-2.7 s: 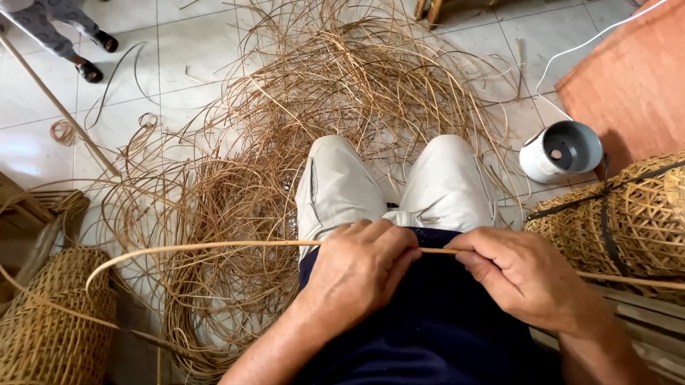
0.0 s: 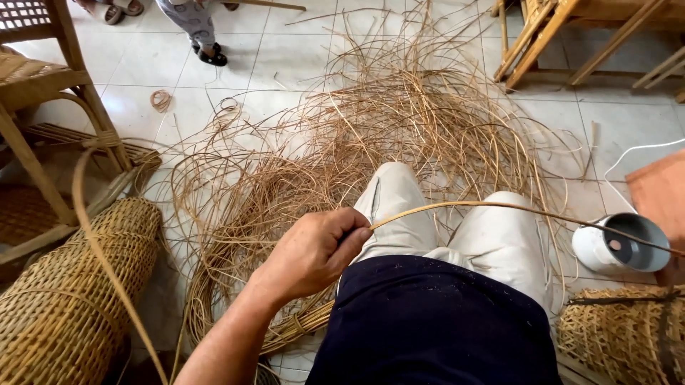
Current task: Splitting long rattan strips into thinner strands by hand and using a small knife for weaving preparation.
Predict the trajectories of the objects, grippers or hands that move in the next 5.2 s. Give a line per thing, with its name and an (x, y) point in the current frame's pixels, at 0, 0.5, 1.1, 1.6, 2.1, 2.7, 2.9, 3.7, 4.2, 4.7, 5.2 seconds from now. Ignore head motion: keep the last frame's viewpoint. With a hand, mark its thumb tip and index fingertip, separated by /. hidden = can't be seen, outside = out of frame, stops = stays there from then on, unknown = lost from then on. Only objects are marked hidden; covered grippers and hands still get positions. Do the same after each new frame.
long rattan strip: (428, 206) (433, 248) (413, 214) (282, 239) (353, 218) (337, 214) (339, 217) (327, 228) (336, 202) (356, 182) (349, 187)
left hand: (365, 237)/(366, 239) (362, 252)/(357, 261) (282, 235)/(281, 236) (422, 279)/(427, 216) (498, 304)/(506, 296) (492, 297)/(502, 296) (485, 294)/(493, 296) (488, 287)/(489, 280) (532, 312)/(518, 307) (527, 345)/(516, 328) (524, 330)/(527, 312)

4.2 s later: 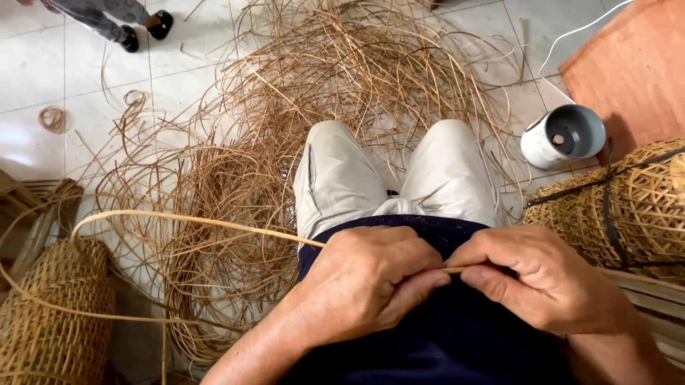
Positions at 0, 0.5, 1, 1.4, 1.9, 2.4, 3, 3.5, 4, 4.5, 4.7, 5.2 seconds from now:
long rattan strip: (214, 222) (225, 196) (221, 203) (203, 218) (200, 228) (200, 221) (207, 219) (218, 194) (224, 179) (183, 231) (231, 165) (206, 224)
thin rattan sliver: hidden hidden hidden hidden hidden hidden (437, 208) (432, 237) (446, 241) (485, 163) stops
left hand: (440, 278)/(428, 277) (443, 312)/(431, 298) (438, 296)/(438, 278) (438, 271)/(433, 256) (424, 263)/(432, 252) (422, 265)/(430, 254) (427, 282)/(427, 276) (425, 306)/(425, 300) (412, 304)/(403, 301) (388, 255)/(378, 248) (436, 261)/(435, 246) (415, 250)/(409, 240)
right hand: (469, 279)/(459, 280) (473, 308)/(464, 306) (461, 292)/(466, 281) (455, 276)/(454, 274) (445, 256)/(456, 247) (442, 258)/(450, 254) (435, 286)/(450, 279) (441, 303)/(460, 310) (445, 294)/(455, 316) (539, 205)/(535, 207) (477, 247)/(456, 230) (469, 256)/(457, 268)

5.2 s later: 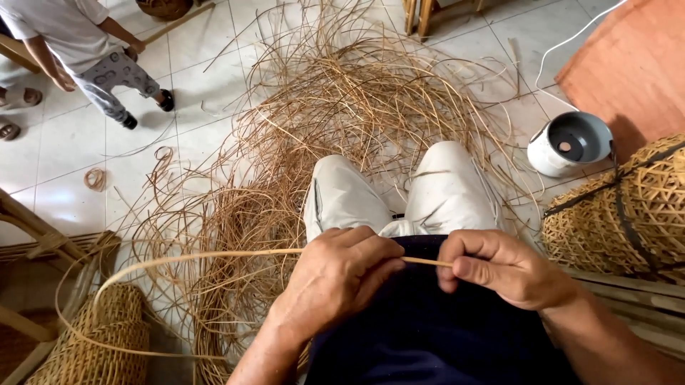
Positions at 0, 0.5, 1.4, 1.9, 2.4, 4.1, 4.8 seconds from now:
long rattan strip: (214, 253) (242, 210) (269, 165) (280, 167) (231, 187) (271, 132) (279, 39)
left hand: (400, 262)/(394, 254) (411, 266)/(408, 256) (415, 279)/(407, 261) (407, 267)/(402, 265) (379, 237)/(376, 212) (275, 225)/(282, 234) (382, 85)/(397, 72)
right hand: (455, 265)/(448, 278) (454, 272)/(446, 282) (422, 281)/(405, 263) (419, 279)/(406, 275) (449, 276)/(447, 281) (465, 19)/outside (350, 203)/(341, 178)

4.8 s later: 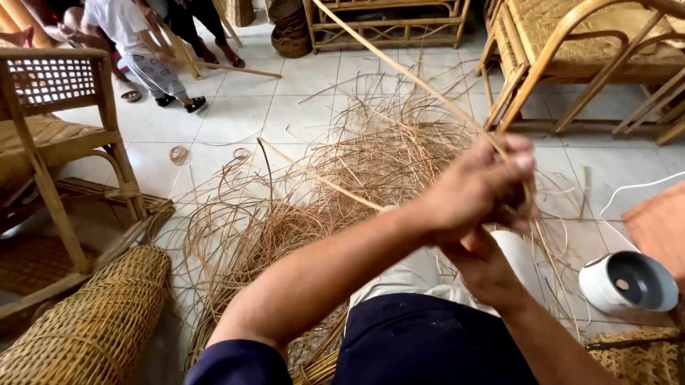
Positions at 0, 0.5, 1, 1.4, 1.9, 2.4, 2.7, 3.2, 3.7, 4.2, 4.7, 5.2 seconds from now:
long rattan strip: (439, 96) (481, 203) (454, 133) (459, 180) (479, 207) (491, 251) (533, 228) (529, 208) (462, 198) (445, 192) (459, 120) (428, 148)
left hand: (523, 156)/(532, 150) (352, 224)/(347, 227) (383, 191)/(393, 207) (502, 91)/(516, 103) (387, 298)/(393, 308) (404, 297)/(417, 296) (406, 336)/(406, 336) (357, 350)/(358, 347) (312, 285)/(316, 293) (328, 322)/(340, 328) (452, 190)/(448, 198) (444, 179)/(445, 188)
right hand: (440, 245)/(435, 221) outside/(642, 170) (603, 129)/(574, 116) (393, 292)/(371, 270) (572, 138)/(554, 141) (525, 230)/(499, 214) (509, 249)/(475, 228) (502, 233)/(462, 209) (523, 169)/(502, 178) (490, 150)/(473, 165) (468, 209)/(447, 191) (529, 297)/(520, 289)

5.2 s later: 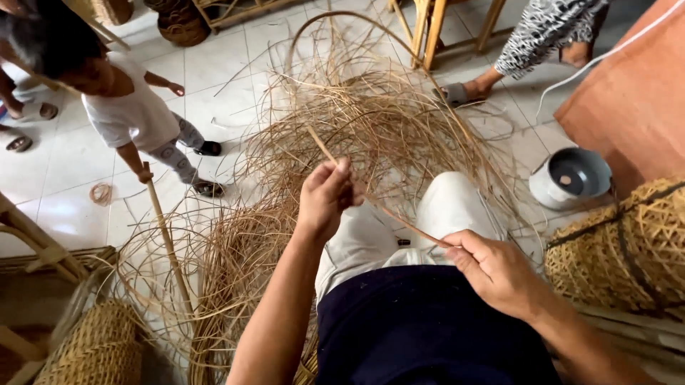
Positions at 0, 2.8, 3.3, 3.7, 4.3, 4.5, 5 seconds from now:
long rattan strip: (316, 137) (354, 207) (359, 245) (361, 250) (359, 245) (354, 245) (352, 246)
small dark knife: hidden outside (514, 267) (525, 275) (503, 291) (504, 288) (492, 287)
left hand: (344, 164)/(349, 171) (495, 242)/(499, 232) (500, 270)/(502, 269) (507, 288)/(506, 295) (506, 287)/(516, 293) (510, 293)/(514, 307) (489, 283)/(490, 286)
right hand: (451, 256)/(443, 251) outside (538, 323)/(523, 283) (547, 324)/(531, 269) (528, 335)/(532, 276) (524, 329)/(524, 269) (517, 332)/(521, 274)

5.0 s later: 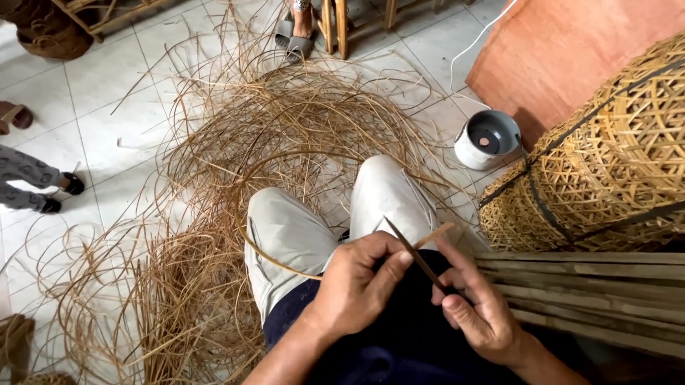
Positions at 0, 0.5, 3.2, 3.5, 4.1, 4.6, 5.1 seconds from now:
long rattan strip: (268, 257) (264, 258) (208, 207) (170, 206) (213, 242) (212, 208) (276, 189)
left hand: (408, 262)/(410, 265) (412, 273)/(414, 274) (387, 268)/(383, 256) (374, 293)/(369, 277) (355, 294)/(357, 279) (350, 255)/(350, 242) (394, 302)/(366, 289)
right hand: (447, 299)/(444, 243) (441, 294)/(434, 237) (551, 269)/(530, 256) (422, 279)/(402, 285) (403, 261)/(381, 290) (389, 240)/(369, 271) (388, 270)/(406, 293)

